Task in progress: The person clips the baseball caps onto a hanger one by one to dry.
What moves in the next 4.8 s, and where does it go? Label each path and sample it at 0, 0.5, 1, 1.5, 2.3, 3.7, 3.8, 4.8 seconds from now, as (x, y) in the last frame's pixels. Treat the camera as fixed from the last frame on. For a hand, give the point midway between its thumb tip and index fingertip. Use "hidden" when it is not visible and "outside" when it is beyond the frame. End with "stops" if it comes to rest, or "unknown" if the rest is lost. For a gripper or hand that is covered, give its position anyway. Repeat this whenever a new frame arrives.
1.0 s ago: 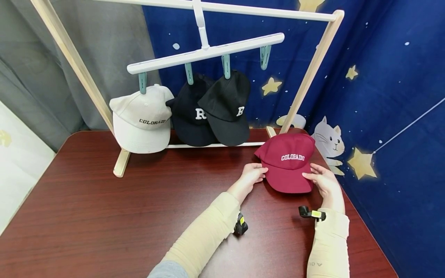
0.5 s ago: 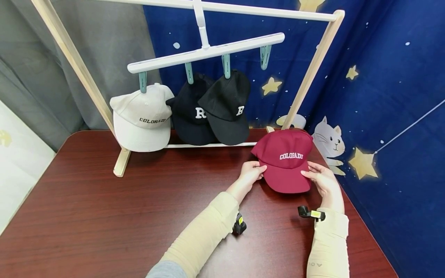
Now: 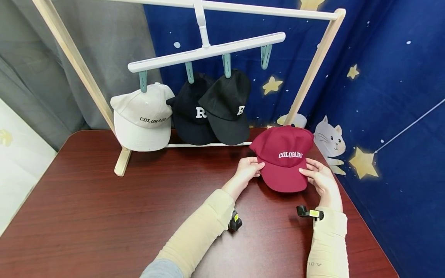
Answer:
maroon Colorado baseball cap: (283, 158) (283, 156) (282, 154) (282, 151) (279, 141) (274, 124) (273, 123) (277, 119)
left hand: (261, 165) (259, 163) (259, 160) (258, 157) (253, 148) (246, 132) (245, 132) (238, 113)
right hand: (299, 164) (299, 162) (298, 161) (299, 155) (295, 145) (292, 127) (291, 127) (296, 122)

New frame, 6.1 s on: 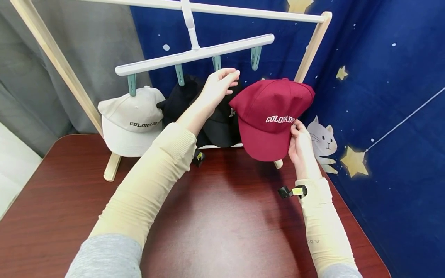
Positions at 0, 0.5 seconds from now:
left hand: (235, 70) (240, 61)

